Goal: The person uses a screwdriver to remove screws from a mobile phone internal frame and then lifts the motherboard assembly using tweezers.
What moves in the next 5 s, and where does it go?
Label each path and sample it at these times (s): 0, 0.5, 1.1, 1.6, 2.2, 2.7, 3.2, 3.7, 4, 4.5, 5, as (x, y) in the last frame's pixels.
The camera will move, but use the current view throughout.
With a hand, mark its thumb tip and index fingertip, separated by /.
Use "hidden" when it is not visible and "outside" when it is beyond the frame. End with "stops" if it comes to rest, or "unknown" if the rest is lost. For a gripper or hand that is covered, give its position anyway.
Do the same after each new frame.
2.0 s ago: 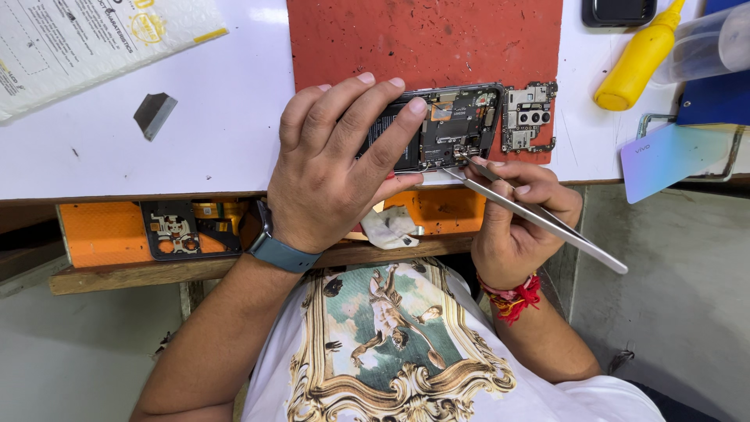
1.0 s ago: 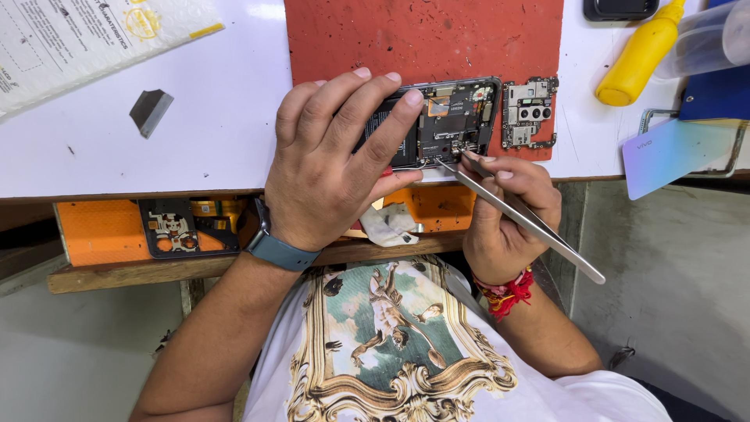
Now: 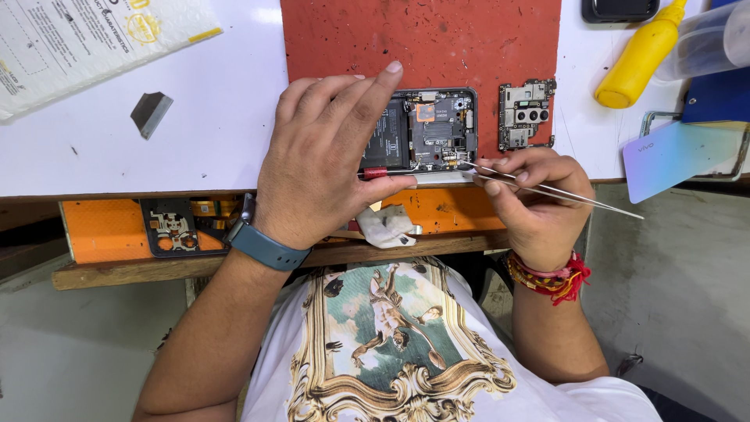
metal tweezers: (553, 191) (547, 191) (557, 193) (571, 184) (546, 202) (542, 204) (533, 201) (526, 210) (526, 211) (530, 208) (516, 220)
right hand: (494, 181)/(522, 182) (492, 175)/(518, 180) (497, 175)/(535, 166) (502, 163)/(544, 160) (482, 172)/(520, 170) (483, 173)/(520, 176) (477, 168)/(512, 170) (473, 171)/(502, 180) (475, 174)/(503, 183) (477, 173)/(509, 178) (471, 173)/(493, 186)

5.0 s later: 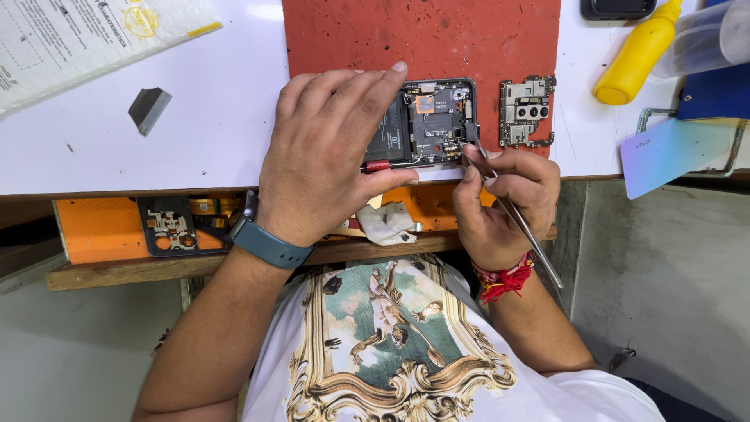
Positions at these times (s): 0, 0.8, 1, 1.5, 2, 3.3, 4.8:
metal tweezers: (517, 217) (612, 222) (577, 230) (543, 240) (537, 266) (526, 265) (449, 325)
left hand: (414, 191)/(400, 65) (414, 186)/(405, 71) (418, 187)/(407, 84) (437, 238)/(436, 196) (422, 232)/(429, 217) (404, 216)/(403, 210) (509, 404)/(511, 386)
right hand: (472, 170)/(494, 182) (556, 182)/(599, 195) (526, 198)/(569, 206) (505, 236)/(532, 224) (480, 256)/(510, 246) (472, 253)/(493, 246) (409, 350)/(359, 326)

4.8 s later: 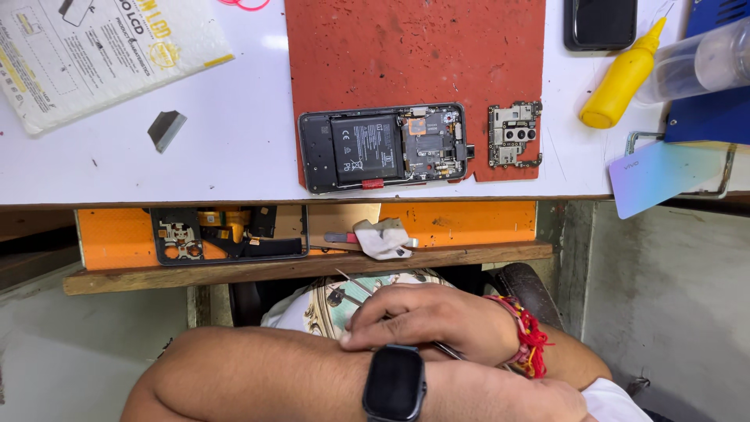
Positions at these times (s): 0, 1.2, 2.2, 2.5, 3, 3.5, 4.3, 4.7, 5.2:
metal tweezers: (436, 342) (534, 203) (525, 207) (526, 206) (508, 181) (482, 170) (471, 173) (459, 179) (452, 180)
left hand: outside/(504, 406) (411, 219)/(413, 196) (408, 213)/(413, 184) (406, 211)/(411, 184) (400, 170)/(389, 97) (383, 123)/(397, 81) (401, 98)/(387, 97) stops
right hand: (397, 367)/(348, 343) (515, 196)/(524, 192) (492, 194)/(513, 197) (493, 192)/(515, 197) (487, 177)/(507, 173) (455, 162)/(479, 157) (446, 162)/(465, 151) (434, 166)/(443, 162) (430, 172)/(434, 167)

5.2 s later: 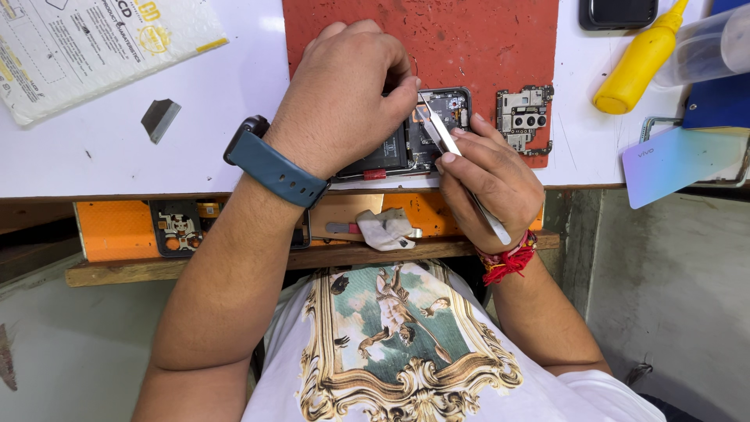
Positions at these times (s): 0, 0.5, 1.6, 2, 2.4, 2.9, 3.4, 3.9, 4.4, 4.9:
left hand: (410, 81)/(397, 81) (410, 83)/(397, 83) (406, 83)/(396, 82) (405, 85)/(394, 82) (404, 84)/(391, 83) (404, 85)/(392, 84) (404, 89)/(394, 82) (401, 99)/(397, 86) (395, 96)/(398, 84) (394, 96)/(397, 83)

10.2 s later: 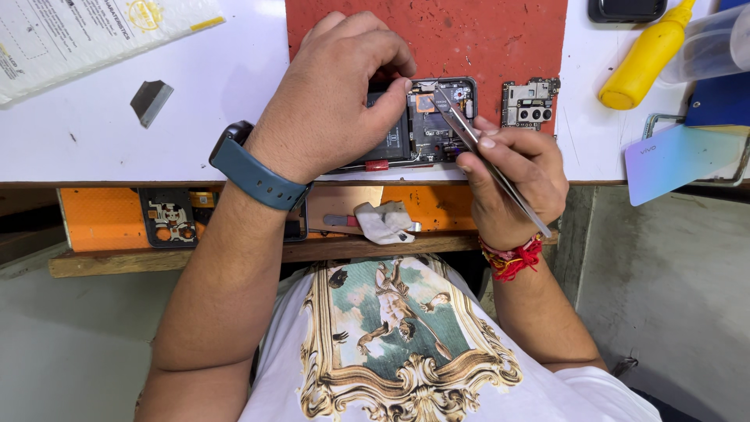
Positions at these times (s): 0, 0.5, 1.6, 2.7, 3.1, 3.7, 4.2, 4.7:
metal tweezers: (491, 165) (471, 165) stops
left hand: (401, 83)/(402, 70) (397, 83)/(427, 46) (398, 85)/(421, 39) (397, 86)/(417, 40) stops
right hand: (458, 154)/(485, 142) (442, 154)/(466, 157) (434, 159)/(456, 158) (434, 159)/(456, 161) (434, 155)/(456, 157) (436, 157)/(457, 156) (438, 152)/(459, 151) (437, 151)/(459, 150)

